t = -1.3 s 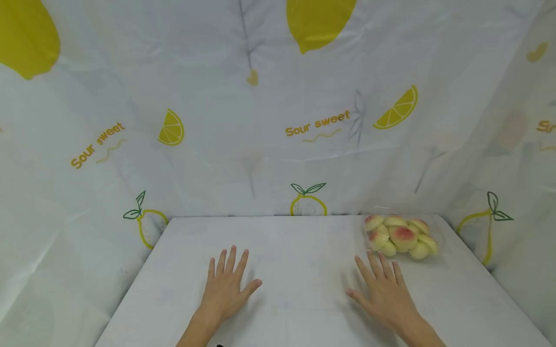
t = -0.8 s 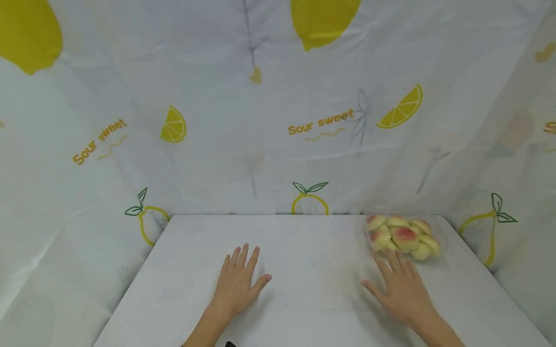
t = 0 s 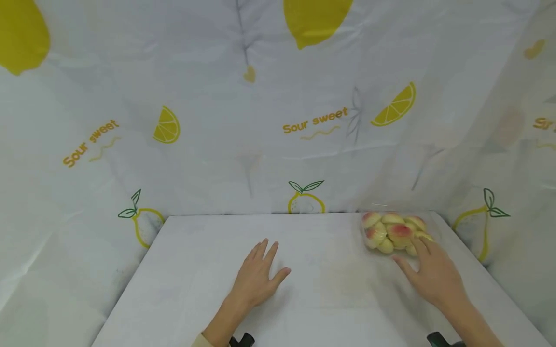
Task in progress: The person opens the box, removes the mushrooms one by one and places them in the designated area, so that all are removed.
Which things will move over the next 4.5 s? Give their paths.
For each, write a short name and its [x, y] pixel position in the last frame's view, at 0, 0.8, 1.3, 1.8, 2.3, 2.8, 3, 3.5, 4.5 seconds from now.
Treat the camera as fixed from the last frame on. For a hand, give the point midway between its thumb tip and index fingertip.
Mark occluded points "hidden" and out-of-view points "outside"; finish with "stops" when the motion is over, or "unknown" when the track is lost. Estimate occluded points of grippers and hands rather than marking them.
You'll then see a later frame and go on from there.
right hand: [411, 249] [433, 239] [436, 235] [439, 235] [441, 234] [440, 234] [440, 235] [440, 239] [433, 244]

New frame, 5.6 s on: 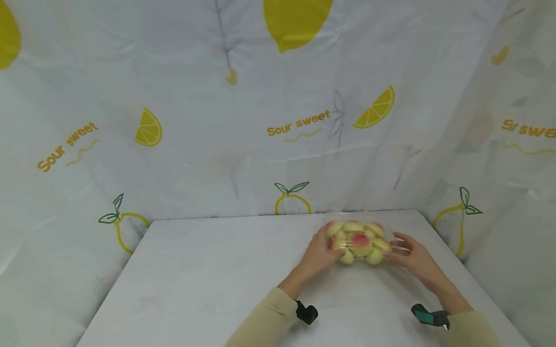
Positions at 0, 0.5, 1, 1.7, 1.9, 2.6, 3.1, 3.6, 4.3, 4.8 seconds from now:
clear plastic clamshell box: [359, 240] [346, 242] [334, 244] [317, 247] [312, 248] [295, 253] [287, 257] [283, 259] stops
yellow toy mushroom with red cap: [360, 244] [347, 246] [336, 248] [318, 252] [313, 252] [296, 259] [287, 262] [283, 266] stops
yellow toy mushroom with red cap: [341, 250] [330, 252] [318, 255] [301, 259] [295, 261] [278, 266] [269, 271] [265, 274] stops
left hand: [343, 238] [331, 241] [318, 244] [299, 248] [294, 250] [276, 256] [266, 259] [262, 262] unknown
right hand: [397, 244] [384, 246] [371, 247] [352, 249] [347, 251] [331, 257] [322, 260] [320, 264] [325, 269] [326, 267]

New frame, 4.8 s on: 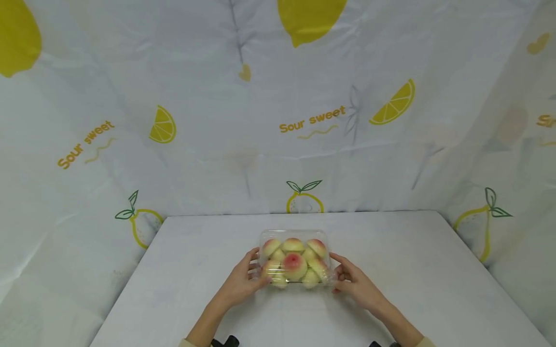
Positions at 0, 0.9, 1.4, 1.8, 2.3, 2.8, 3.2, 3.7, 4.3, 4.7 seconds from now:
right hand: [339, 269] [339, 268] [336, 264] [337, 266] [340, 262] [340, 254] [341, 248] [342, 237] [342, 226] [343, 220]

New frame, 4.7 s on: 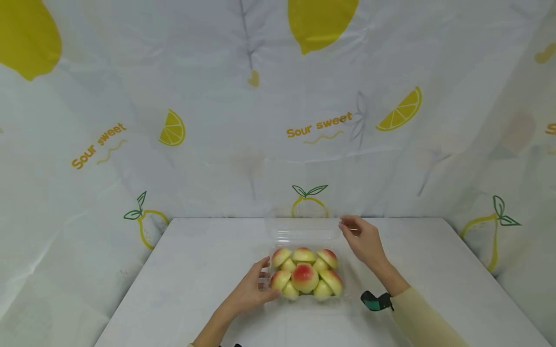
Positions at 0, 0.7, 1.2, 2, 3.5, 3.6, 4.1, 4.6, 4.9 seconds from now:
right hand: [348, 224] [346, 225] [346, 230] [346, 239] [339, 251] [336, 253] [325, 269] [317, 283] [311, 284]

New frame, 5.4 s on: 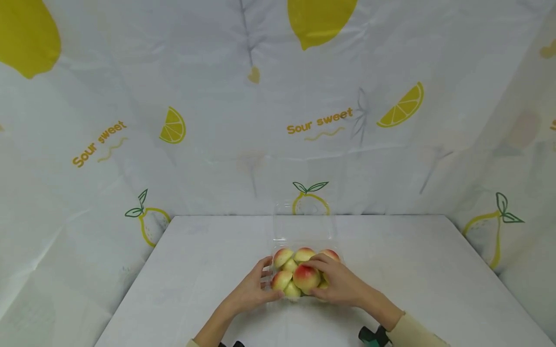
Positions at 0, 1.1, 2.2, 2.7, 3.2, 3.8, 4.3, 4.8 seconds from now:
yellow toy mushroom with red cap: [307, 278] [331, 261] [369, 235] [379, 238] stops
right hand: [311, 281] [339, 258] [377, 232] [387, 232] [390, 237] [389, 235] [395, 234] [385, 238]

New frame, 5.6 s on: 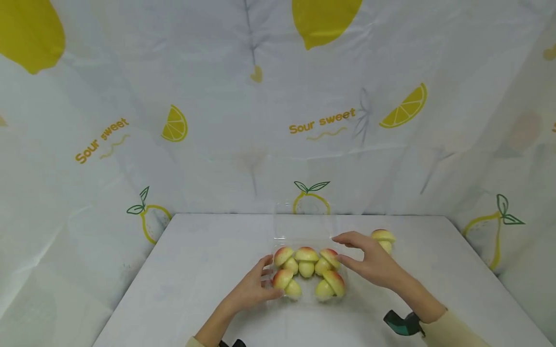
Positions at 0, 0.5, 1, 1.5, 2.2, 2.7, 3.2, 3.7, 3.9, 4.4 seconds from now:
yellow toy mushroom with red cap: [287, 284] [287, 284] [287, 284] [287, 284] [287, 284] [288, 283] [295, 281] [303, 277] [306, 277] [317, 275]
right hand: [342, 250] [318, 261] [301, 270] [292, 277] [288, 282] [291, 281] [296, 279] [305, 275] [308, 274] [320, 272]

